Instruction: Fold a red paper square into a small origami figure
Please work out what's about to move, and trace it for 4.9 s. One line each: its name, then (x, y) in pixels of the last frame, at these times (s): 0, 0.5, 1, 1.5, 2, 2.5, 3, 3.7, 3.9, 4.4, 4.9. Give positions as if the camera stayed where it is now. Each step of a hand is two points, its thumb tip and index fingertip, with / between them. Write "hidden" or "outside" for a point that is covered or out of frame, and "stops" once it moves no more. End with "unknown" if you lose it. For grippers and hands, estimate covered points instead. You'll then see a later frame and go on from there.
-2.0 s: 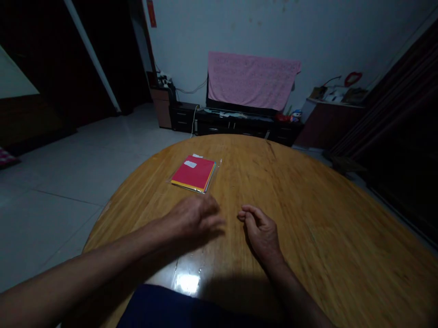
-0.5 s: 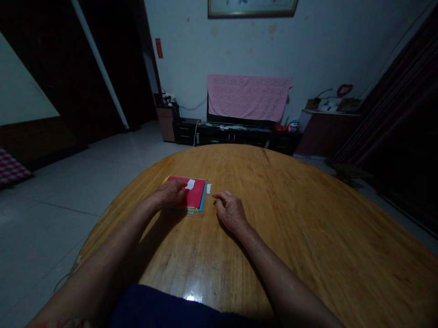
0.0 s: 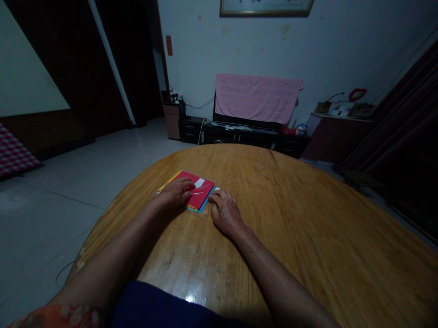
red paper square: hidden (195, 190) (193, 191) (199, 195) (212, 197) (233, 202) (249, 210) (264, 219) (267, 225) stops
left hand: (191, 192)/(195, 190) (191, 186)/(190, 191) (188, 184)/(192, 187) (188, 183)/(192, 182) (191, 180)/(193, 179) (212, 184)/(214, 182) (218, 203)/(220, 190) (243, 225)/(250, 227) (245, 230)/(251, 232) (246, 220)/(251, 217) (246, 222)/(252, 219)
right hand: (215, 204)/(207, 199) (205, 203)/(198, 198) (198, 202)/(195, 203) (205, 207)/(206, 209) (232, 208)/(226, 207) (255, 212)/(251, 213) (275, 227)/(264, 221) (278, 233)/(267, 220) (294, 226)/(281, 217) (290, 216)/(278, 223) (278, 226)/(272, 218)

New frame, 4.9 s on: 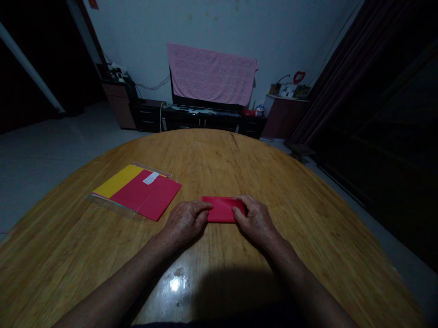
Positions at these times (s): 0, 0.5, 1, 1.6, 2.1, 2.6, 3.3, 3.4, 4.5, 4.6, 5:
left hand: (205, 211)/(213, 206) (208, 212)/(213, 209) (227, 230)/(227, 214) (232, 240)/(231, 216) stops
right hand: (236, 207)/(231, 201) (235, 207)/(230, 204) (235, 204)/(231, 204) (235, 203)/(232, 202) (235, 202)/(230, 201) (233, 201)/(230, 200) (234, 202)/(231, 198) (234, 202)/(232, 196) (235, 202)/(235, 191) stops

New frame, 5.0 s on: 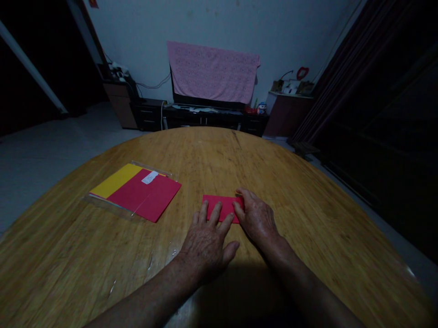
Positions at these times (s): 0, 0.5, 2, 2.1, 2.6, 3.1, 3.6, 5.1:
red paper square: (223, 208) (224, 208) (222, 208) (222, 208) (223, 209) (223, 208) (224, 209) (214, 226)
left hand: (237, 242)/(232, 214) (237, 242)/(232, 215) (215, 243)/(223, 220) (212, 241)/(221, 220) (206, 233)/(217, 222) (200, 228)/(212, 223) (195, 225)/(204, 224) (199, 208)/(208, 208)
right hand: (237, 202)/(237, 191) (237, 202)/(237, 191) (230, 215)/(224, 207) (227, 215)/(224, 207) (231, 218)/(229, 200) (238, 217)/(232, 199) (248, 218)/(237, 201) (230, 238)/(212, 224)

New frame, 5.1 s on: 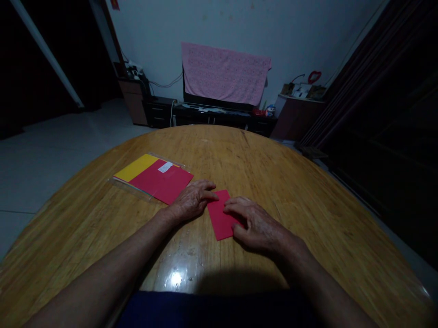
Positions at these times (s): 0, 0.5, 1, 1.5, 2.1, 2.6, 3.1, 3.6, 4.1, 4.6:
left hand: (209, 197)/(217, 199) (211, 194)/(217, 193) (221, 227)/(225, 216) (222, 225)/(223, 214) (215, 231)/(221, 219) (214, 227)/(220, 218) (210, 231)/(221, 220) (218, 214)/(221, 218) (224, 224)/(224, 225) (221, 241)/(226, 226)
right hand: (238, 225)/(222, 211) (234, 232)/(222, 219) (236, 230)/(226, 214) (236, 236)/(225, 214) (237, 239)/(226, 215) (237, 238)/(224, 220) (234, 223)/(235, 227) (236, 225)/(234, 220) (234, 217)/(234, 222) (236, 217)/(235, 218)

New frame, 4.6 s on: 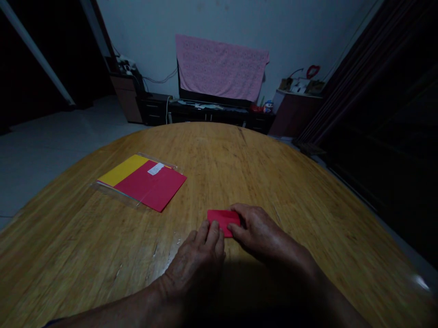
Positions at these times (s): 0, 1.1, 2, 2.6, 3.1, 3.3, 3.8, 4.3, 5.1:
left hand: (216, 250)/(222, 233) (217, 250)/(220, 237) (216, 251)/(222, 233) (217, 252)/(223, 234) (217, 249)/(223, 234) (216, 248)/(220, 237) (215, 251)/(224, 237) (196, 252)/(214, 240) (196, 249)/(212, 243)
right hand: (232, 224)/(232, 224) (229, 218)/(228, 222) (230, 217)/(230, 222) (229, 218)/(230, 216) (229, 218)/(232, 210) (232, 216)/(234, 213) (230, 225)/(226, 229) (226, 232)/(222, 235) (243, 232)/(245, 237)

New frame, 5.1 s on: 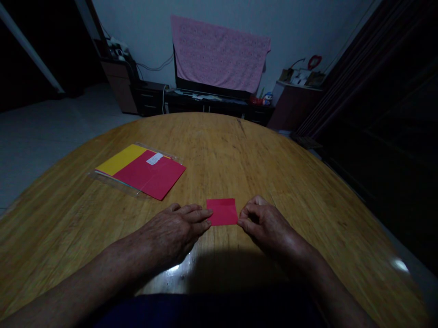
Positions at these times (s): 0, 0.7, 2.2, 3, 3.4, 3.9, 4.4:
red paper square: (222, 211) (222, 212) (222, 212) (215, 195) (216, 204) (217, 202) (218, 192)
left hand: (197, 235)/(212, 229) (198, 233)/(209, 231) (200, 226)/(204, 231) (202, 194)/(205, 186) (203, 199)/(204, 202) (204, 199)/(207, 200) (204, 201)/(209, 202)
right hand: (241, 219)/(243, 224) (229, 215)/(226, 200) (234, 212)/(235, 206) (231, 192)/(230, 196) (230, 200)/(224, 195) (227, 200)/(226, 198) (231, 202)/(225, 201)

